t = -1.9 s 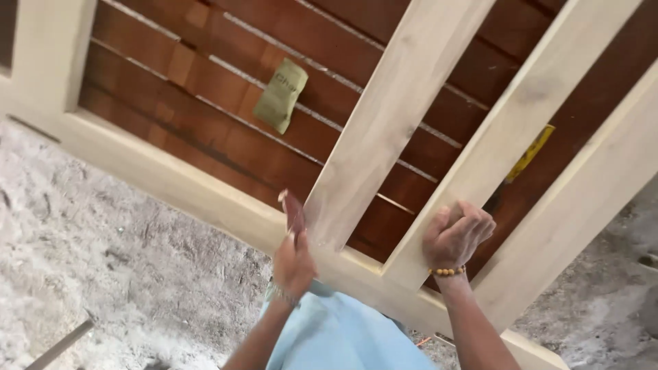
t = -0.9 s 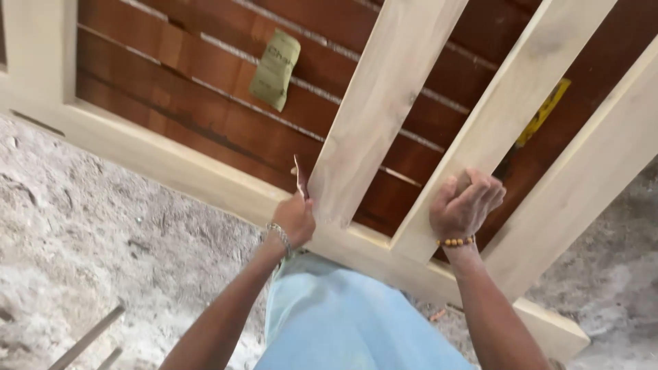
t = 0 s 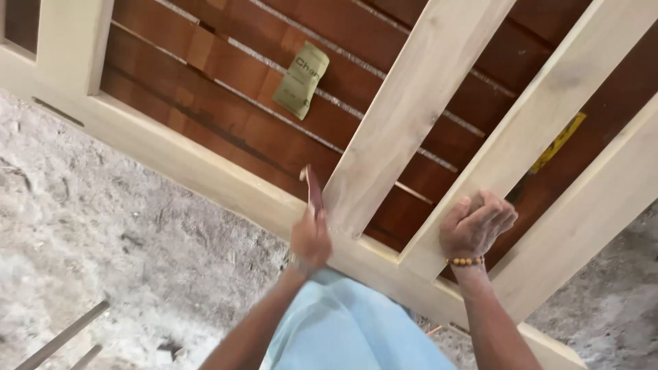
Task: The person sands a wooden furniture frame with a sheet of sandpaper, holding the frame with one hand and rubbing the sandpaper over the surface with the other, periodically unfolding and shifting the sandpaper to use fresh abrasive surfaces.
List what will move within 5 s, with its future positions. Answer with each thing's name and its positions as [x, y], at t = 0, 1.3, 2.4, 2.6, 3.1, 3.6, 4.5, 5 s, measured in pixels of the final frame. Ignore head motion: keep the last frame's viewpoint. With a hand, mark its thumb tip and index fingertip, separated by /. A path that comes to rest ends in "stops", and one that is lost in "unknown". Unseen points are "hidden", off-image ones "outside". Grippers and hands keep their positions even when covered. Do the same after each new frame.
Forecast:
red sandpaper with cream backing: [313, 189] [317, 178] [316, 180] [322, 184] [218, 129] [238, 150] [283, 229] [297, 220]
left hand: [322, 210]/[322, 213] [327, 210]/[325, 210] [326, 212]/[329, 205] [329, 216]/[333, 203] [223, 161]/[235, 156] [242, 173]/[250, 165] [280, 210]/[288, 206] [292, 212]/[298, 209]
right hand: [466, 201]/[480, 192] [469, 199]/[484, 191] [472, 200]/[486, 191] [475, 199]/[488, 190] [373, 205]/[357, 187] [371, 224]/[347, 219] [257, 241]/[268, 229] [272, 245]/[291, 205]

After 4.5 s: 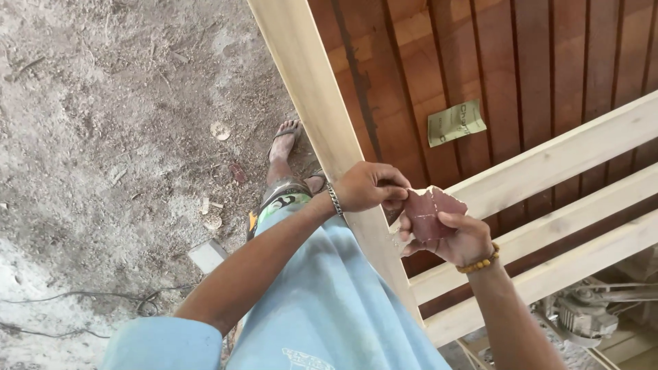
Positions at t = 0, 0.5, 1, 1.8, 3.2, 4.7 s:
red sandpaper with cream backing: [432, 213] [438, 209] [438, 206] [442, 203] [417, 225] [386, 228]
left hand: [401, 191]/[406, 190] [408, 196]/[404, 195] [412, 210]/[411, 214] [421, 200]/[416, 199] [387, 105]/[379, 96] [386, 111]/[377, 104]
right hand: [442, 218]/[407, 205] [455, 226]/[424, 193] [441, 208]/[430, 185] [436, 218]/[426, 201] [426, 213]/[411, 217] [403, 221]/[393, 232]

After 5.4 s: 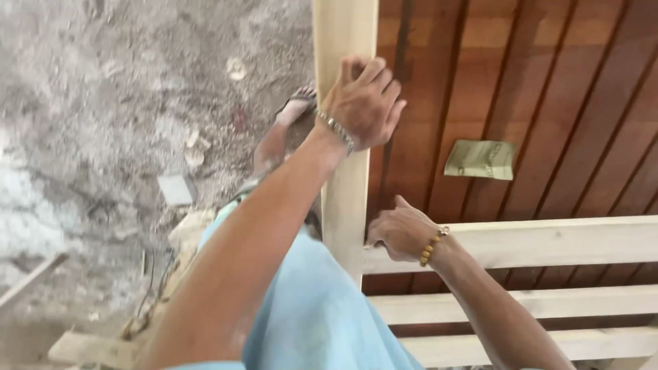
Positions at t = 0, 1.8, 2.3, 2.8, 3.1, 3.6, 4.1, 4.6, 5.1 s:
red sandpaper with cream backing: [372, 245] [574, 252] stops
dark gray sandpaper with green backing: [480, 159] hidden hidden hidden [542, 327] [479, 294] [485, 297] [470, 270] [499, 289]

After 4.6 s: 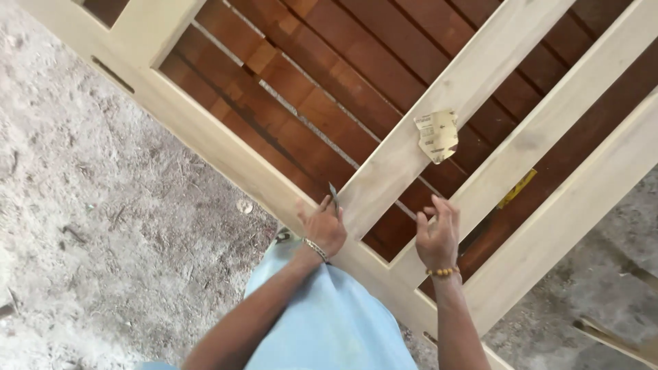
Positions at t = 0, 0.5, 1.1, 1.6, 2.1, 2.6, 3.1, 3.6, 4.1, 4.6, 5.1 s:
dark gray sandpaper with green backing: [334, 197] [334, 200] [332, 192] [333, 186] [333, 195] [337, 196] [335, 188] [340, 180] [343, 192] [348, 192] [352, 153]
left hand: [338, 209]/[331, 199] [346, 209]/[338, 194] [337, 199]/[337, 200] [340, 197]/[339, 198] [341, 201]/[341, 202] [343, 199]/[342, 199] [342, 196]/[340, 200] [345, 194]/[343, 194] [350, 194]/[350, 191] [347, 196]/[349, 191] [335, 176]/[338, 165]
right hand: [415, 214]/[428, 196] [422, 220]/[425, 211] [416, 221]/[420, 214] [414, 221]/[420, 215] [414, 223]/[421, 215] [416, 217]/[424, 211] [415, 216]/[423, 209] [419, 218]/[426, 212] [421, 215]/[428, 210] [421, 216]/[428, 210] [367, 173]/[366, 157]

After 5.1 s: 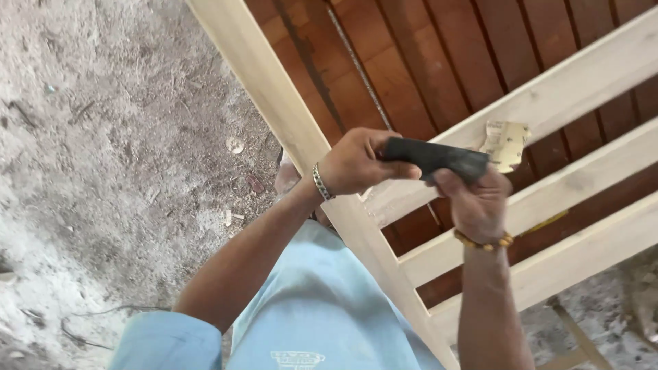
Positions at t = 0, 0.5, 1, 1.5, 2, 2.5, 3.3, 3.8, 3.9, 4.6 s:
dark gray sandpaper with green backing: [435, 159] [369, 163] [380, 213] [358, 216] [356, 216] [358, 215] [369, 192] [368, 200] [362, 209] [361, 196]
left hand: [414, 179]/[415, 167] [356, 154]/[354, 131] [322, 87]/[313, 76] [316, 78]/[313, 64] [315, 79]/[312, 67] [312, 78]/[310, 64] [309, 77]/[307, 64] [312, 78]/[311, 66] [313, 79]/[311, 67] [312, 84]/[312, 72]
right hand: [443, 185]/[440, 167] [364, 185]/[350, 143] [381, 235]/[364, 212] [361, 224]/[355, 218] [363, 217]/[358, 220] [364, 218]/[356, 218] [365, 213]/[352, 205] [370, 218]/[358, 217] [367, 221]/[356, 218] [364, 216]/[351, 220]

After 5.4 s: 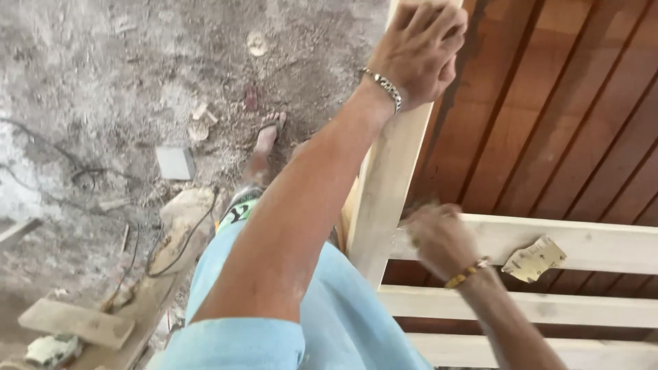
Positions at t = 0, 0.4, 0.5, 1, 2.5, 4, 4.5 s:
dark gray sandpaper with green backing: [423, 213] [421, 219] [418, 225] [417, 224] [410, 242] [442, 280] [443, 279]
left hand: [445, 58]/[451, 45] [444, 58]/[450, 41] [446, 57]/[449, 46] [445, 59]/[448, 46] [442, 69]/[445, 64] [432, 232]/[416, 207] [476, 223]/[498, 200]
right hand: [427, 234]/[422, 240] [420, 237]/[409, 227] [421, 240]/[409, 225] [419, 231]/[409, 242] [417, 243]/[402, 240] [429, 296]/[443, 270] [438, 302]/[442, 281]

